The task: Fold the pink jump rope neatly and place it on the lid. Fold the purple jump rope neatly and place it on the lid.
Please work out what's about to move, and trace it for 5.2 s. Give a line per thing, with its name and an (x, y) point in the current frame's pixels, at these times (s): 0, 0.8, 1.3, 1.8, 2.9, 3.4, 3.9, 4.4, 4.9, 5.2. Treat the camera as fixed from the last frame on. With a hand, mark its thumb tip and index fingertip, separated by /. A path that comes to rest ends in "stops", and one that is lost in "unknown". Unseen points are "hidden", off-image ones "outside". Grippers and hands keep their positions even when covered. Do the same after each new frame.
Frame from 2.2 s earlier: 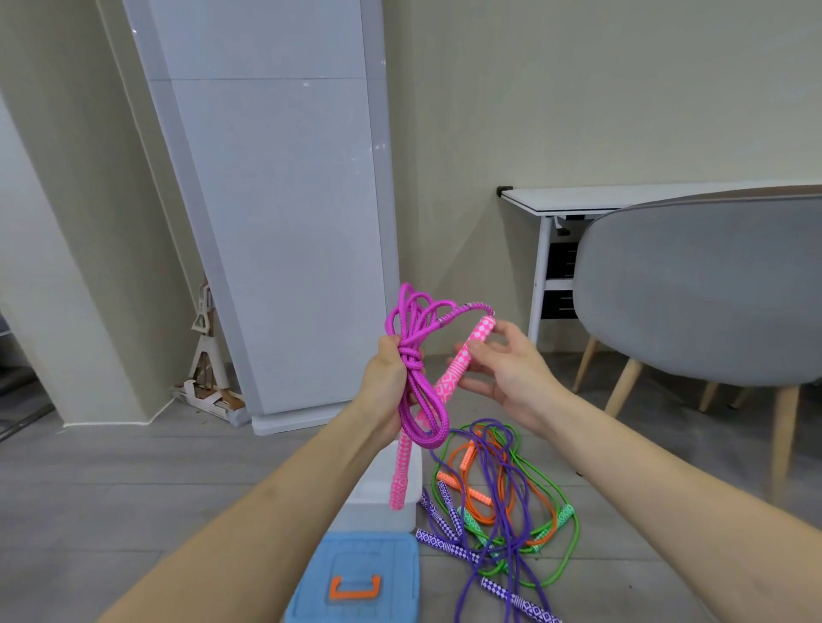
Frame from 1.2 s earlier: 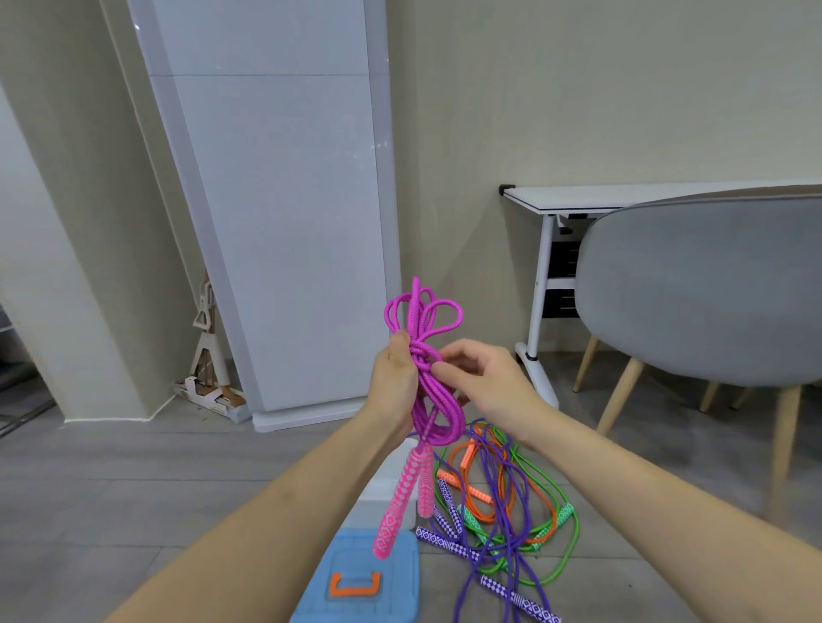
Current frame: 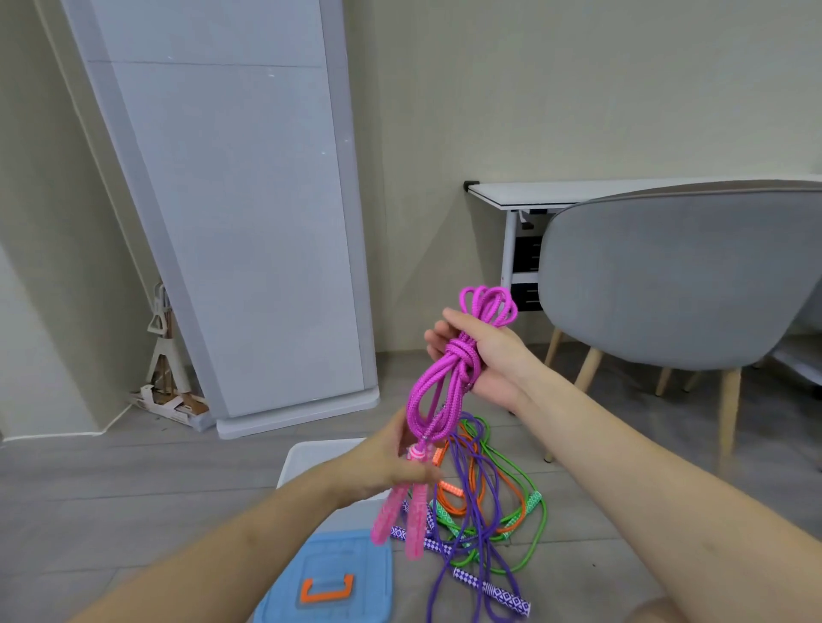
pink jump rope: (455, 366) (480, 379) (486, 371) (439, 379) (391, 376) (347, 423) (352, 533) (354, 590) stops
left hand: (442, 477)/(436, 414) (415, 440)/(418, 426) (421, 448)/(422, 438) (442, 437)/(427, 396) (415, 412)/(401, 385) (353, 507)/(348, 487) outside/(338, 621) outside outside (372, 599)/(372, 588)
right hand: (439, 317)/(440, 326) (486, 323)/(493, 337) (489, 312)/(501, 325) (427, 313)/(432, 329) (385, 355)/(394, 331) (340, 405)/(349, 392) (346, 523)/(350, 506) (355, 591)/(360, 569) (377, 591)/(378, 574) (437, 577)/(431, 573)

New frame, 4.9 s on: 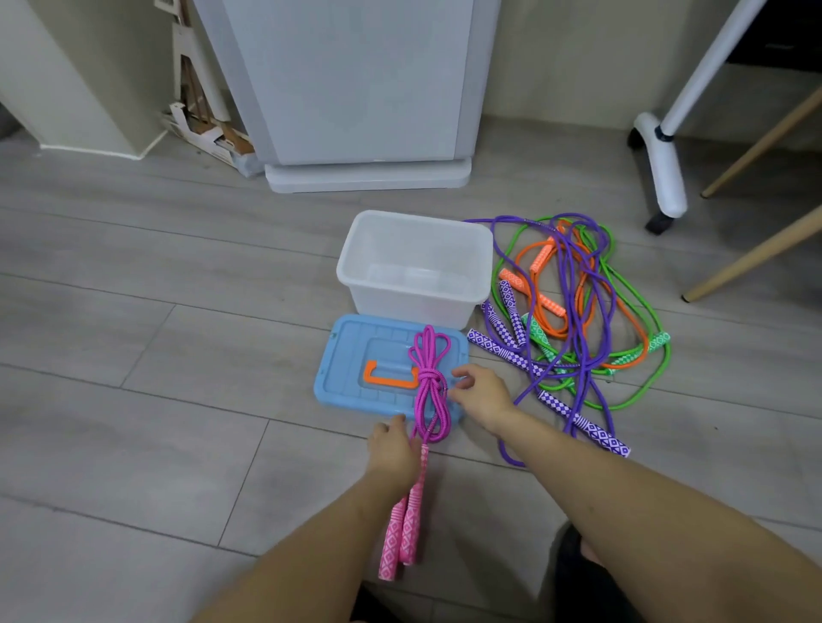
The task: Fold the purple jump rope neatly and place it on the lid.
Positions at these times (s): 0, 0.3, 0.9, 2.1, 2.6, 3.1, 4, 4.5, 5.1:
purple jump rope: (582, 362) (582, 362) (583, 381) (581, 390) (620, 355) (764, 323) (795, 43) outside outside
left hand: (413, 433)/(400, 417) (450, 406)/(448, 392) (496, 400)/(495, 394) (504, 425)/(514, 421) (516, 343)/(529, 342) outside/(818, 167) outside outside (748, 2)/(771, 76)
right hand: (452, 394)/(454, 378) (527, 400)/(519, 394) (567, 418)/(564, 408) (561, 414)/(559, 405) (629, 317)/(637, 319) outside outside/(805, 82) outside outside

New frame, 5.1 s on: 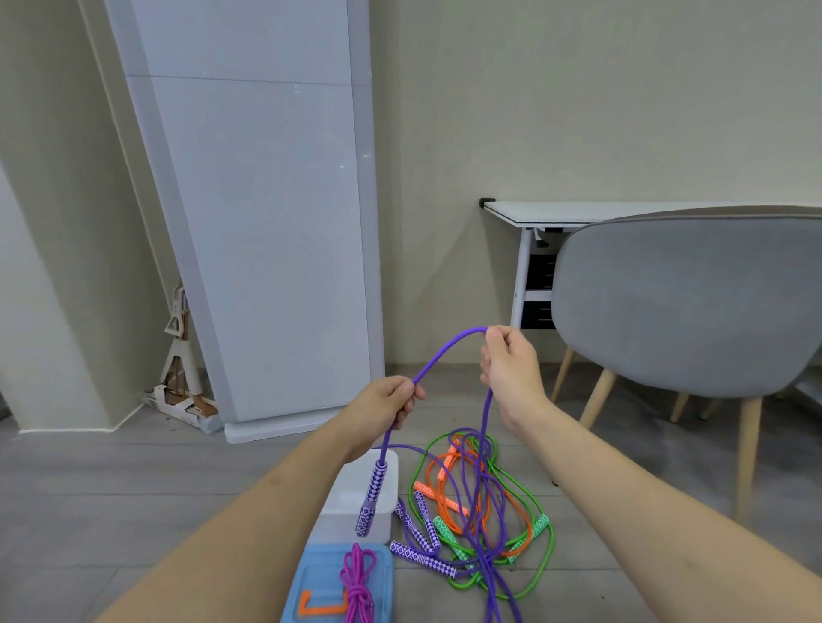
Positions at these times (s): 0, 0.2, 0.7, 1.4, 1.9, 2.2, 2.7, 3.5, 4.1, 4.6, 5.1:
purple jump rope: (447, 346) (441, 337) (427, 353) (400, 363) (415, 362) (411, 365) (405, 366) (423, 367) (412, 361) (387, 379) (427, 398)
left hand: (407, 384)/(421, 402) (397, 366)/(412, 382) (363, 354)/(374, 358) (395, 354)/(413, 355) (413, 357)/(426, 353) (407, 355)/(421, 356) (399, 354)/(417, 353) (422, 359)/(435, 361) (406, 348)/(422, 352) (388, 357)/(403, 366) (430, 379)/(441, 393)
right hand: (493, 332)/(481, 339) (490, 334)/(480, 340) (489, 385)/(483, 387) (450, 363)/(442, 352) (442, 364)/(435, 354) (439, 366)/(435, 356) (453, 372)/(446, 360) (442, 377)/(426, 361) (443, 389)/(432, 377) (489, 390)/(485, 397) (450, 395)/(447, 396)

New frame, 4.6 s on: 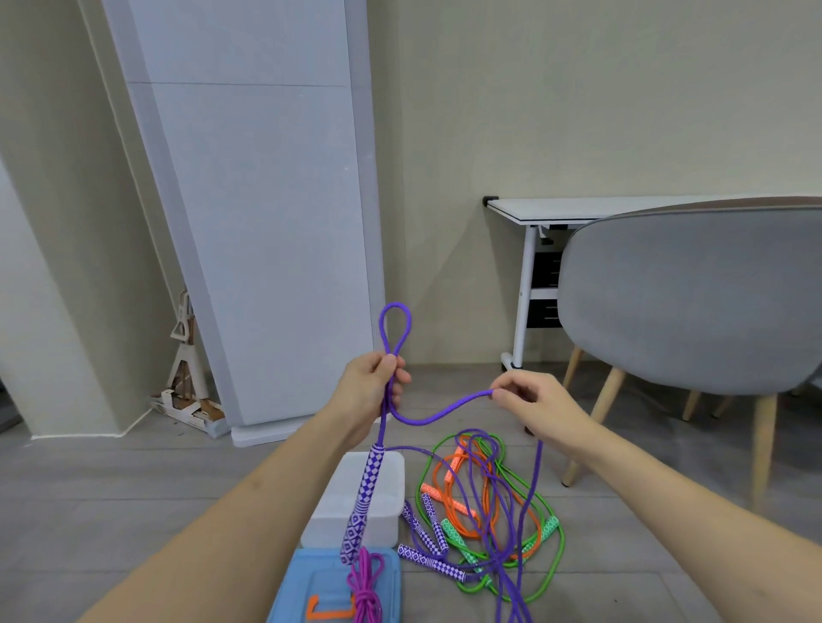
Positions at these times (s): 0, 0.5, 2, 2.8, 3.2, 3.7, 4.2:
purple jump rope: (389, 383) (431, 402) (413, 382) (432, 382) (383, 363) (374, 375) (418, 404)
left hand: (390, 360)/(406, 369) (433, 382)/(445, 396) (409, 371)/(429, 376) (432, 369)/(445, 385) (376, 343)/(392, 351) (373, 343)/(384, 355) (423, 381)/(440, 399)
right hand: (494, 393)/(490, 400) (454, 398)/(450, 399) (463, 368)/(458, 363) (443, 377)/(452, 378) (460, 407)/(460, 414) (478, 397)/(473, 402) (447, 385)/(440, 389)

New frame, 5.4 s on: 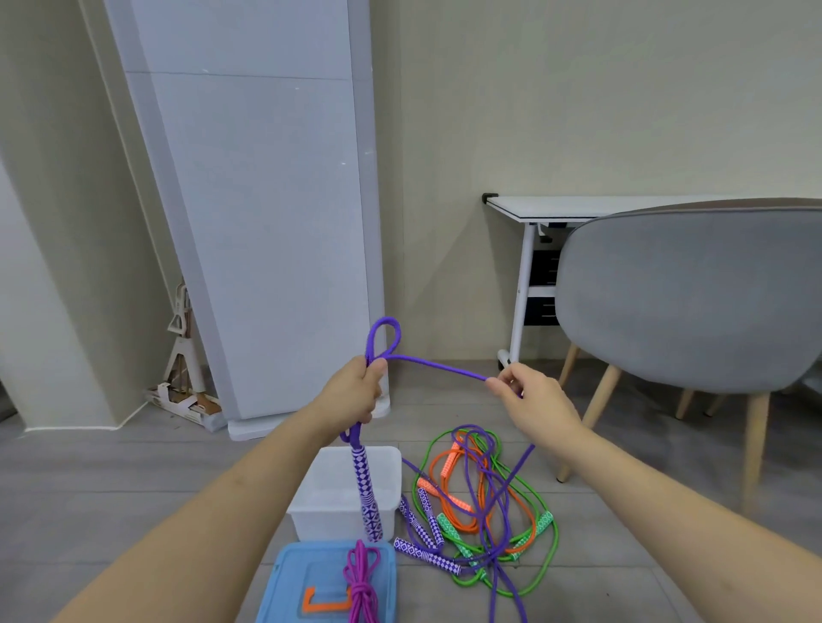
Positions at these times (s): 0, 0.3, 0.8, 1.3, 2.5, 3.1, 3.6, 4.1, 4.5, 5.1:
purple jump rope: (371, 372) (382, 374) (407, 376) (417, 372) (369, 370) (374, 366) (404, 398) (410, 420) (404, 434) (389, 395)
left hand: (383, 359)/(381, 379) (394, 361)/(396, 379) (414, 361)/(423, 374) (424, 358)/(436, 374) (373, 344)/(384, 358) (374, 345)/(387, 358) (415, 372)/(424, 394) (435, 401)/(430, 415) (423, 442)/(405, 444) (404, 373)/(398, 389)
right hand: (489, 377)/(503, 392) (484, 379)/(479, 385) (446, 370)/(450, 364) (429, 367)/(464, 365) (487, 401)/(481, 407) (464, 372)/(456, 386) (438, 398)/(432, 406) (439, 407)/(468, 392) (487, 382)/(503, 384) (477, 369)/(459, 362)

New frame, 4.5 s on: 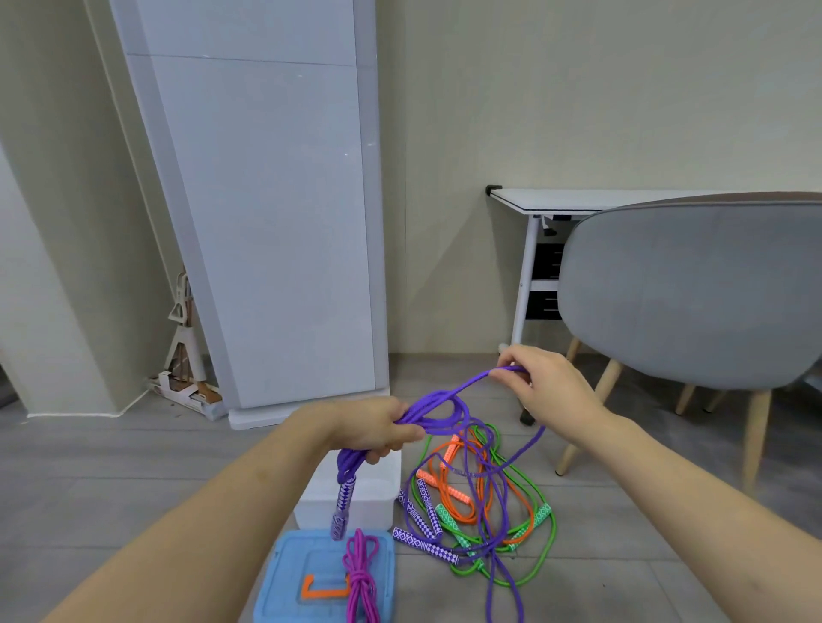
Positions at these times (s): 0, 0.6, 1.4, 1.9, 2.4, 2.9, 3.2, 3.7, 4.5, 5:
purple jump rope: (405, 424) (390, 386) (411, 378) (412, 374) (337, 351) (387, 386) (408, 400) (420, 413) (347, 383) (382, 378)
left hand: (424, 432)/(406, 435) (405, 364)/(400, 380) (424, 365)/(426, 377) (418, 357)/(425, 375) (340, 327)/(347, 338) (401, 363)/(406, 384) (425, 382)/(437, 398) (446, 418)/(436, 423) (367, 358)/(357, 374) (393, 348)/(392, 369)
right hand: (489, 373)/(506, 376) (480, 360)/(461, 353) (443, 379)/(433, 366) (428, 372)/(442, 367) (477, 391)/(475, 400) (470, 379)/(467, 386) (453, 385)/(448, 390) (451, 412)/(462, 412) (503, 365)/(483, 371) (440, 379)/(425, 362)

